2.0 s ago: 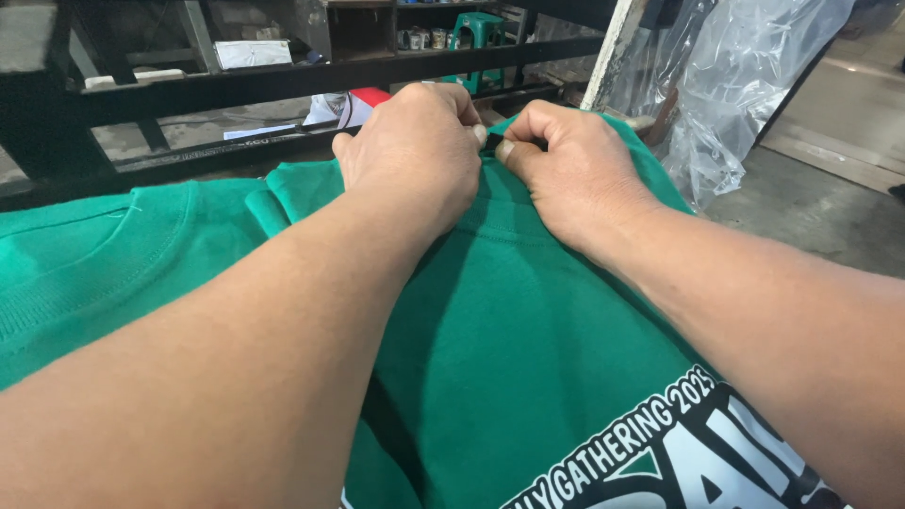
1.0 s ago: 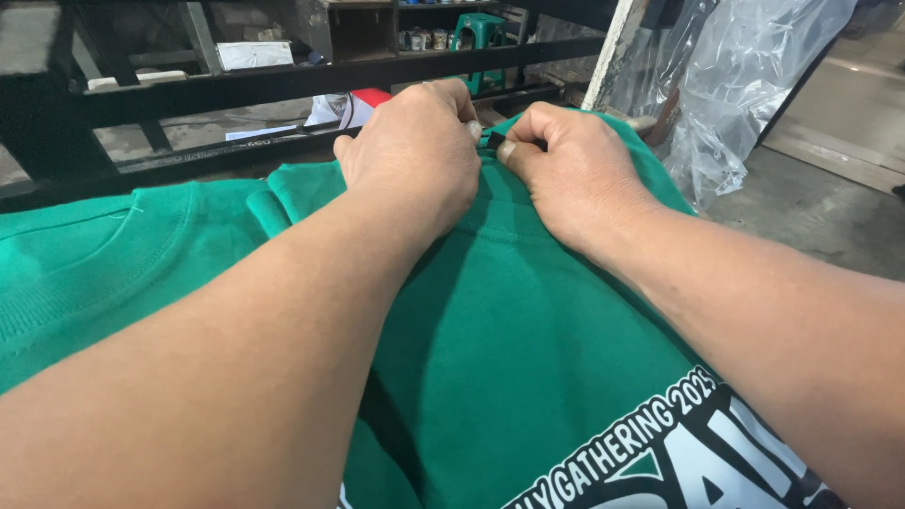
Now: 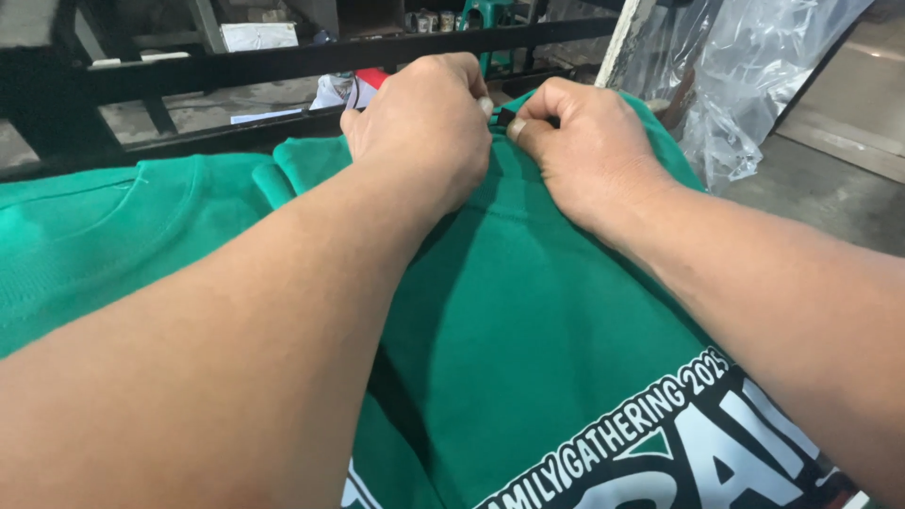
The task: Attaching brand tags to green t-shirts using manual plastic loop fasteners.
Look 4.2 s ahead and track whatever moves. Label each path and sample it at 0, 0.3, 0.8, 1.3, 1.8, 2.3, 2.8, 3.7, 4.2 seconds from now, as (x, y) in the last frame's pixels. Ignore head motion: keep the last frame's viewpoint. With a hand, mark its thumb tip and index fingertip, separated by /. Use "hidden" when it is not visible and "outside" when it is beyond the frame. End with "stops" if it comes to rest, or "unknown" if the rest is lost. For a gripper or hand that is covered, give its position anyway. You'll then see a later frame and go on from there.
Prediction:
left hand: (465, 115)/(486, 126) (456, 119)/(489, 123) (451, 132)/(494, 123) (452, 136)/(493, 131) (461, 130)/(495, 129) (470, 122)/(489, 123) (481, 108)/(483, 125) (478, 111)/(495, 126) (434, 126)/(456, 111)

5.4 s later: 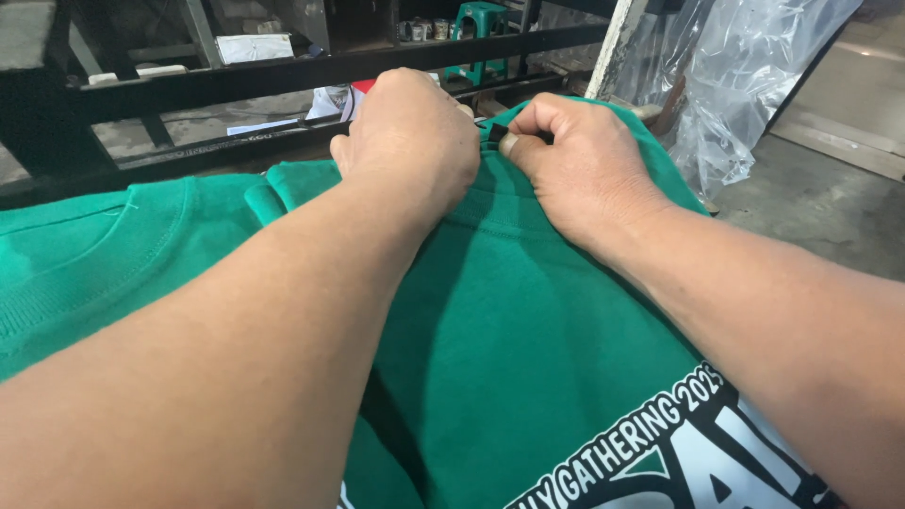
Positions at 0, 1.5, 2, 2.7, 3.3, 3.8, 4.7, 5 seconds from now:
left hand: (449, 124)/(458, 139) (457, 129)/(476, 140) (452, 123)/(469, 134) (453, 127)/(467, 135) (448, 126)/(465, 128) (450, 126)/(468, 134) (452, 126)/(470, 131) (475, 109)/(478, 131)
right hand: (507, 143)/(510, 156) (507, 142)/(508, 157) (506, 141)/(507, 157) (507, 142)/(508, 157) (506, 142)/(509, 158) (504, 143)/(508, 160) (507, 142)/(509, 140) (502, 132)/(501, 113)

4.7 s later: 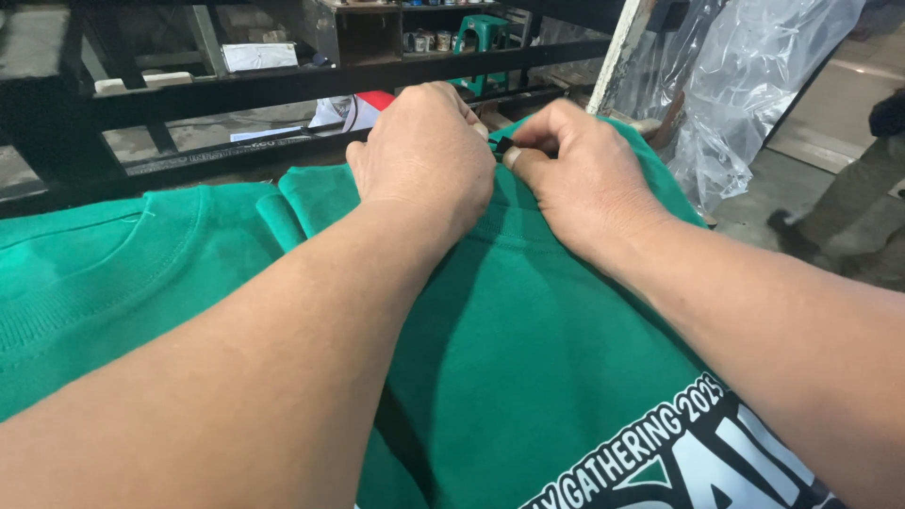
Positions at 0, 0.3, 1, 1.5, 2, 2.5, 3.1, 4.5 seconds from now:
left hand: (460, 138)/(477, 144) (483, 123)/(486, 144) (492, 135)/(488, 152) (493, 131)/(482, 152) (490, 137)/(488, 147) (478, 134)/(478, 143) (456, 140)/(468, 143) (456, 137)/(470, 152)
right hand: (513, 155)/(515, 153) (509, 146)/(508, 127) (514, 143)/(517, 144) (513, 144)/(516, 142) (511, 144)/(512, 142) (531, 136)/(530, 128) (504, 133)/(498, 135) (527, 146)/(526, 161)

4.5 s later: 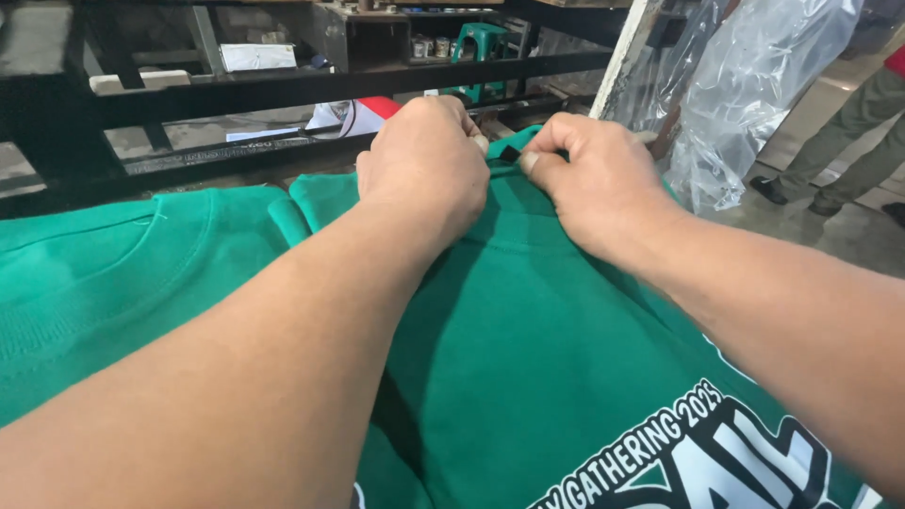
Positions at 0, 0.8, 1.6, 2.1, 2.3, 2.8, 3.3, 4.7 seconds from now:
left hand: (462, 147)/(475, 161) (478, 132)/(479, 153) (506, 141)/(499, 162) (471, 141)/(484, 155) (472, 144)/(483, 150) (466, 158)/(481, 146) (467, 151)/(487, 149) (470, 140)/(490, 147)
right hand: (530, 157)/(528, 171) (530, 164)/(525, 138) (524, 157)/(521, 154) (527, 167)/(523, 167) (525, 167)/(519, 171) stops

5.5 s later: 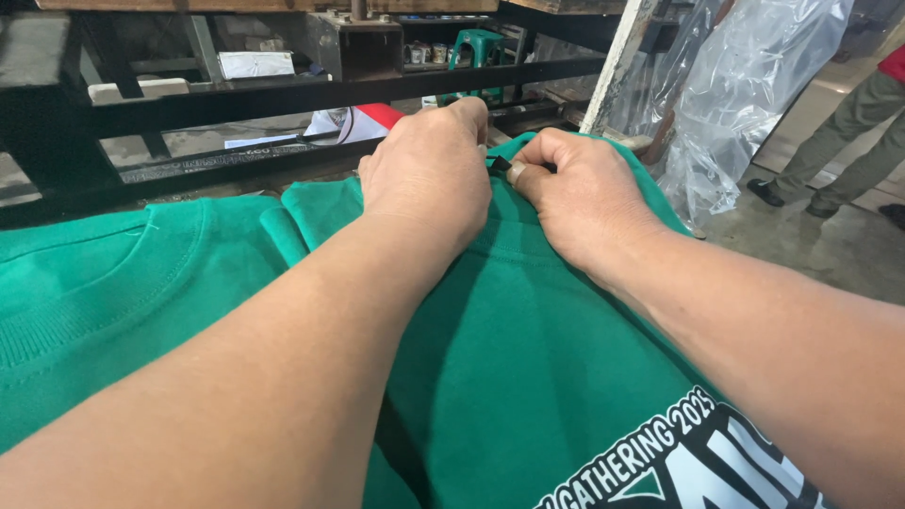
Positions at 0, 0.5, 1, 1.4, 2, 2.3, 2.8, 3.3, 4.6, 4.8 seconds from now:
left hand: (461, 146)/(482, 152) (466, 146)/(492, 149) (478, 148)/(490, 152) (474, 149)/(482, 159) (477, 145)/(487, 155) (501, 140)/(489, 162) (488, 144)/(481, 166) (465, 129)/(460, 155) (462, 134)/(477, 147) (454, 132)/(467, 146)
right hand: (514, 176)/(506, 180) (514, 175)/(506, 179) (515, 174)/(506, 177) (515, 175)/(507, 170) (507, 153)/(509, 161) (516, 157)/(516, 165) (512, 154)/(513, 158) (514, 161)/(504, 151) (509, 169)/(497, 172) (504, 172)/(492, 171)

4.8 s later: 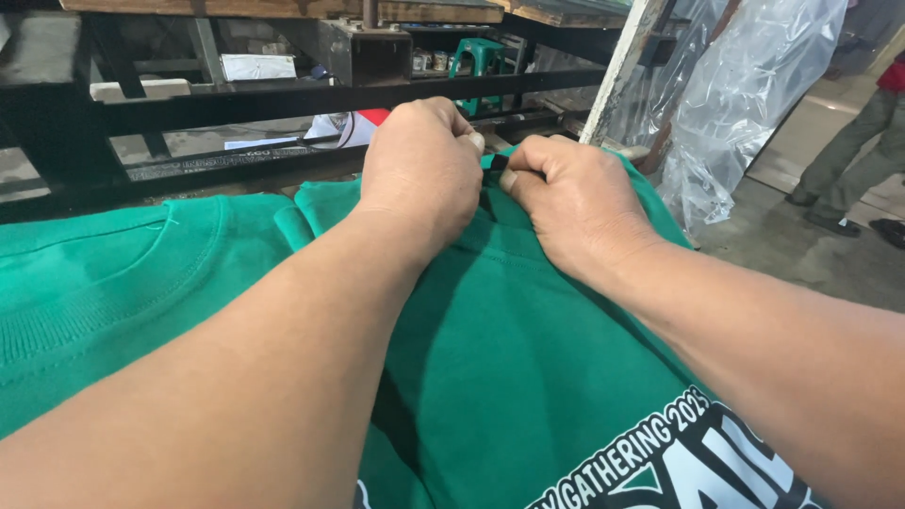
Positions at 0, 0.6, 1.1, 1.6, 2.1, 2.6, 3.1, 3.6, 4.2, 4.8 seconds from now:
left hand: (463, 138)/(475, 152) (462, 152)/(464, 165) (466, 150)/(470, 166) (466, 156)/(482, 150) (467, 151)/(473, 158) (470, 153)/(474, 157) (467, 157)/(472, 166) (469, 158)/(473, 167) (467, 158)/(472, 168) (466, 149)/(475, 156)
right hand: (510, 178)/(498, 177) (510, 178)/(507, 195) (508, 181)/(502, 193) (511, 181)/(496, 187) (514, 181)/(495, 184) (513, 183)/(497, 187) (509, 181)/(506, 201) (510, 182)/(507, 201) (509, 182)/(506, 201) (518, 177)/(506, 185)

